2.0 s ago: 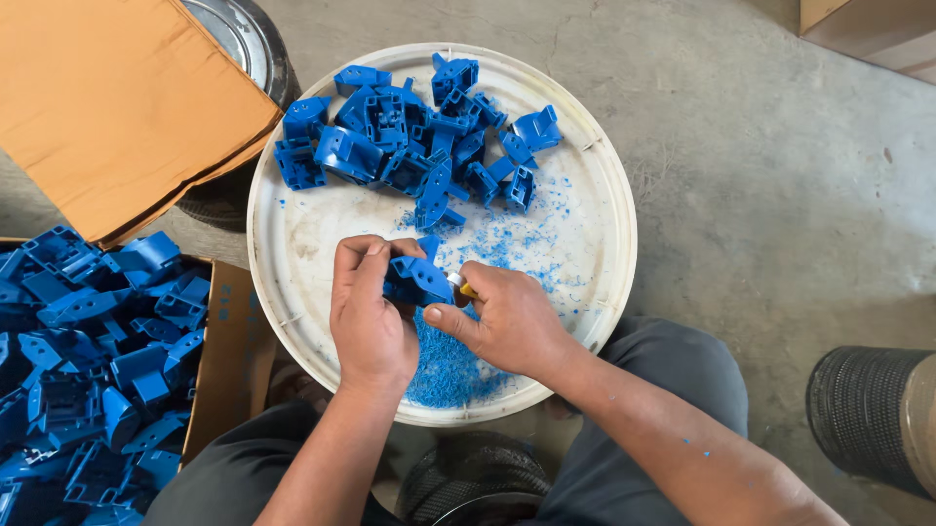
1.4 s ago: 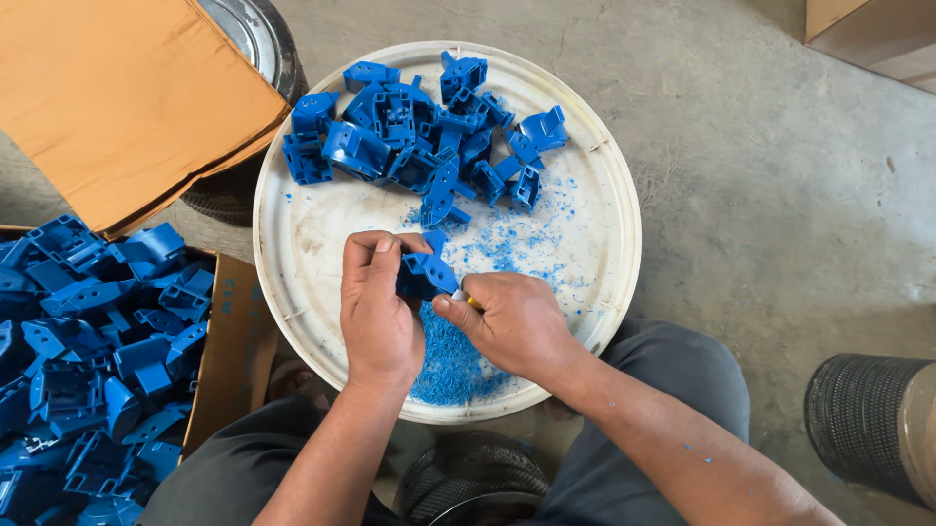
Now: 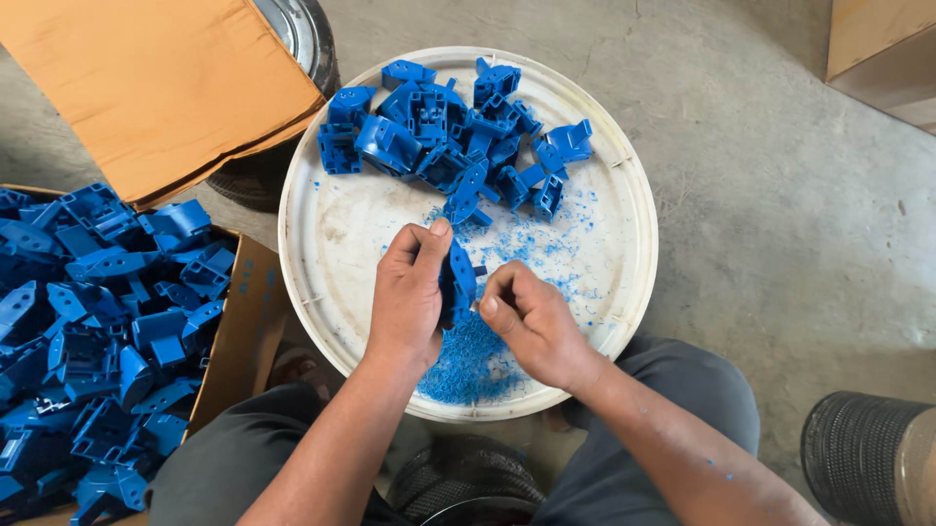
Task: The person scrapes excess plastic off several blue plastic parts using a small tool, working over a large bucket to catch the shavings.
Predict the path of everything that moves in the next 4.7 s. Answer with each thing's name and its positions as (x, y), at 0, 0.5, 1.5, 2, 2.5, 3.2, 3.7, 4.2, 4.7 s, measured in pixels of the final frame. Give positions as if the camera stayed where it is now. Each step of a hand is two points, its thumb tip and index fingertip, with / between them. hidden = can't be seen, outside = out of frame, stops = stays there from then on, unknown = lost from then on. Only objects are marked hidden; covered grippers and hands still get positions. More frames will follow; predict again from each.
small yellow-handled knife: (478, 305) (497, 284) (496, 285) (493, 285) (488, 288) (493, 287) (501, 294) stops
left hand: (438, 227)/(437, 258) (441, 229)/(434, 246) (438, 230)/(431, 254) (445, 229)/(436, 257) (449, 229)/(437, 261) (442, 227)/(433, 261) (458, 240)/(444, 269) (455, 234)/(444, 264) (466, 237)/(464, 240)
right hand: (481, 302)/(489, 304) (457, 321)/(485, 282) (458, 315)/(491, 289) (458, 317)/(488, 286) (456, 319)/(483, 285) (453, 329)/(482, 282) (455, 339)/(490, 305) (455, 337)/(495, 308) (469, 312)/(488, 296)

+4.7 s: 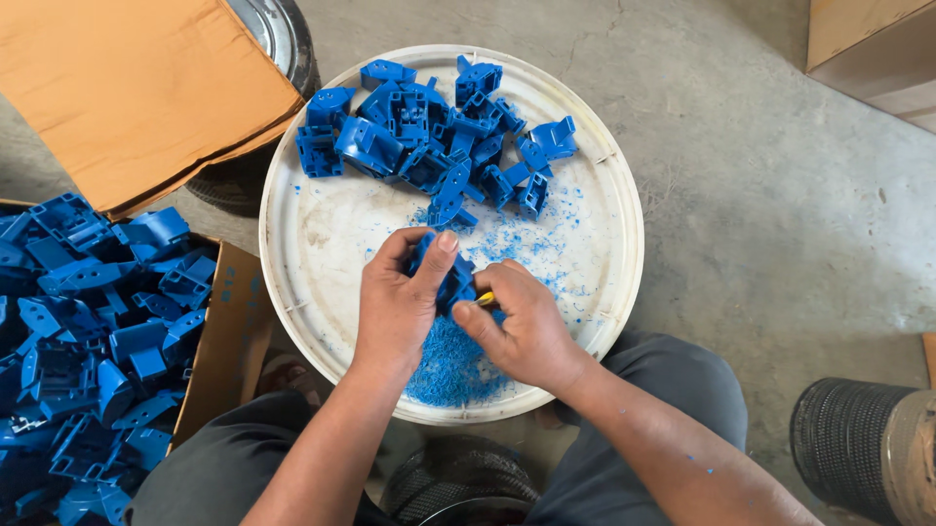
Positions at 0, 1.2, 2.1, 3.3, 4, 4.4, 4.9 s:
blue plastic part: (452, 278) (442, 308) stops
small yellow-handled knife: (487, 298) hidden (479, 301) (473, 316) stops
right hand: (454, 313)/(474, 296) (463, 299)/(460, 292) (438, 365)/(475, 306) (433, 353)/(482, 324) (432, 355)/(480, 317) (435, 348)/(481, 329) (435, 348)/(482, 320)

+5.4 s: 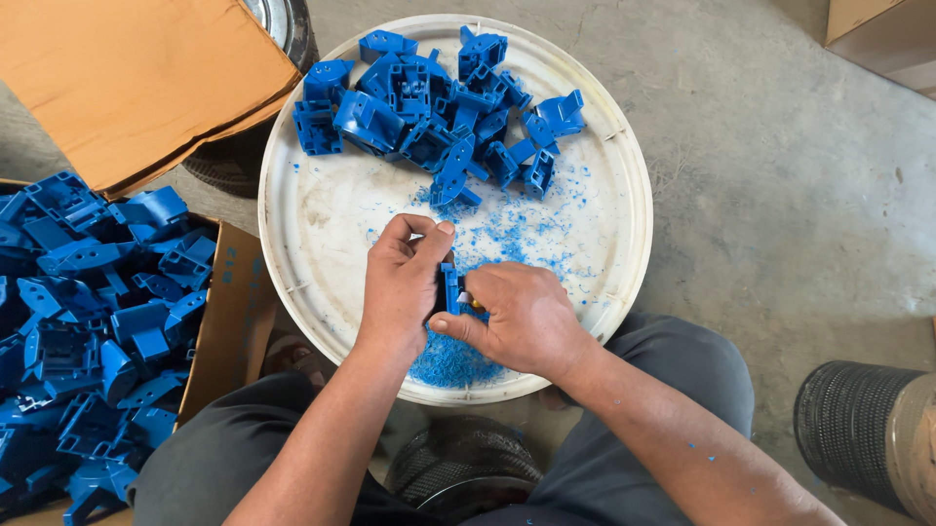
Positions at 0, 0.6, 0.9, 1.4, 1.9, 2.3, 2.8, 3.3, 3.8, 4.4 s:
small yellow-handled knife: (472, 301) (473, 310) (477, 297) (498, 264) (498, 262) (496, 264) (482, 276) (487, 269) (485, 276) (483, 280)
left hand: (447, 227)/(439, 237) (444, 226)/(435, 234) (435, 220)/(430, 231) (430, 227)/(452, 251) (434, 230)/(453, 254) (435, 228)/(453, 253) (436, 221)/(442, 259) (440, 227)/(447, 265) stops
right hand: (432, 330)/(486, 313) (431, 329)/(487, 318) (440, 315)/(486, 306) (455, 309)/(488, 270) (452, 319)/(493, 267) (447, 333)/(491, 266) (436, 338)/(494, 289) (438, 340)/(488, 278) (437, 337)/(493, 287) (437, 338)/(488, 287)

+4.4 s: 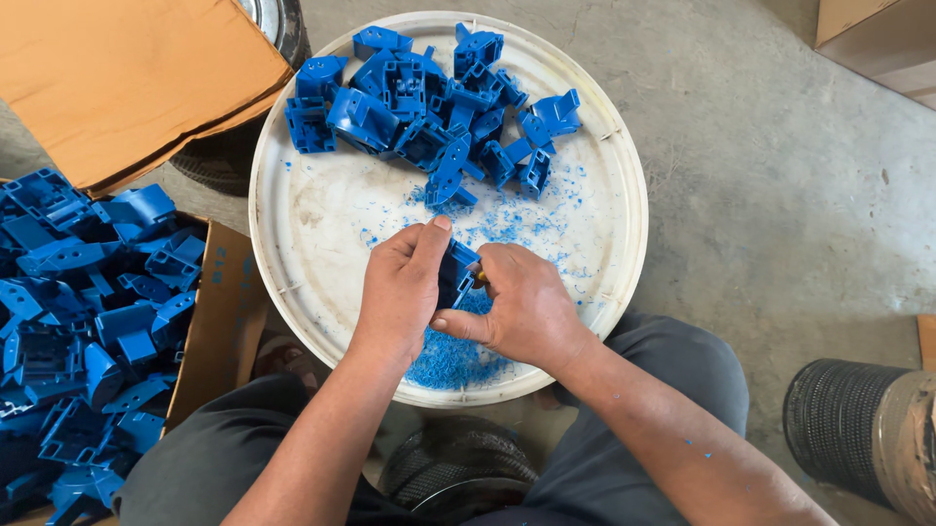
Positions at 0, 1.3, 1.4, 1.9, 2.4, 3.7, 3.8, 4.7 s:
blue plastic part: (456, 275) (448, 276) (440, 272) (451, 253) (456, 253) (434, 272) stops
small yellow-handled knife: (481, 276) (515, 243) (518, 238) (490, 270) (487, 273) hidden hidden hidden
left hand: (440, 222)/(446, 263) (428, 221)/(433, 272) (420, 212)/(421, 267) (449, 261)/(440, 259) (457, 265)/(446, 266) (431, 219)/(431, 250) (403, 207)/(416, 251) (426, 218)/(413, 260)
right hand: (434, 335)/(486, 283) (487, 249)/(495, 251) (490, 239)/(497, 252) (445, 304)/(480, 281) (445, 297)/(488, 285) (475, 277)/(466, 305) (478, 276)/(466, 298) (460, 298)/(457, 292)

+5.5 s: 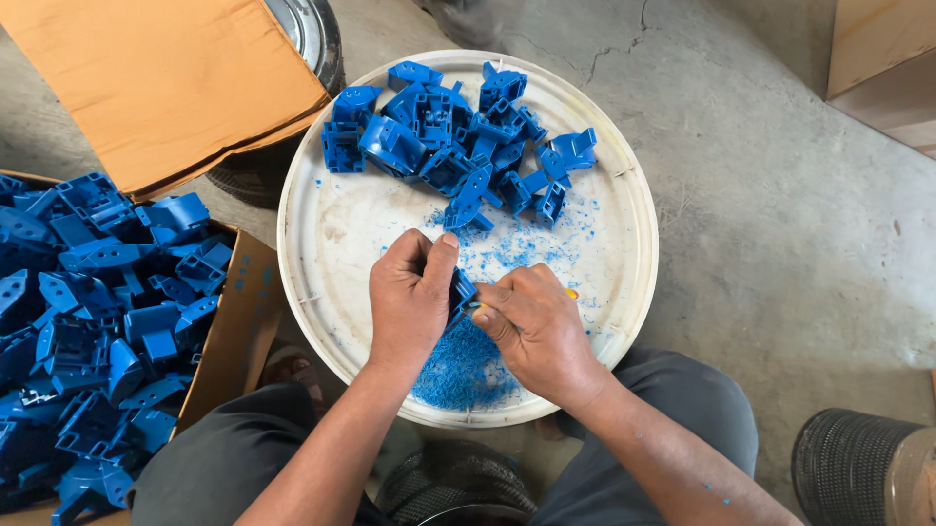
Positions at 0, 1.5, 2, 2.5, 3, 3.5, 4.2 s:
small yellow-handled knife: (512, 300) (512, 289) (501, 290) (499, 293) (497, 297) (492, 304) (493, 303)
left hand: (450, 238)/(438, 278) (462, 235)/(453, 262) (474, 247)/(466, 271) (475, 248)/(467, 272) (476, 247)/(466, 273) (473, 245)/(463, 273) (459, 241)/(451, 269)
right hand: (470, 317)/(473, 293) (479, 324)/(495, 284) (459, 359)/(493, 290) (455, 364)/(495, 301) (450, 370)/(497, 306) (450, 352)/(501, 315) (448, 346)/(502, 315)

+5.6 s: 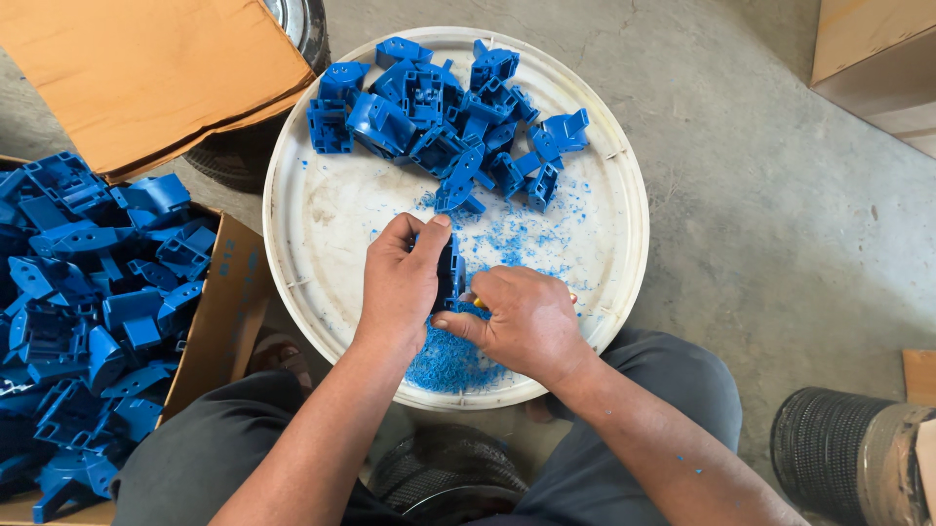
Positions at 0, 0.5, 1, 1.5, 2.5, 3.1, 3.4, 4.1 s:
small yellow-handled knife: (480, 301) (489, 283) (488, 293) (488, 262) (499, 280) (485, 283) stops
left hand: (441, 219)/(434, 250) (409, 214)/(418, 242) (413, 218)/(429, 242) (451, 224)/(447, 252) (426, 209)/(426, 241) (431, 214)/(428, 245) stops
right hand: (436, 328)/(482, 308) (451, 299)/(497, 306) (452, 293)/(495, 308) (494, 258)/(500, 264) (467, 307)/(481, 274) (451, 311)/(477, 279) stops

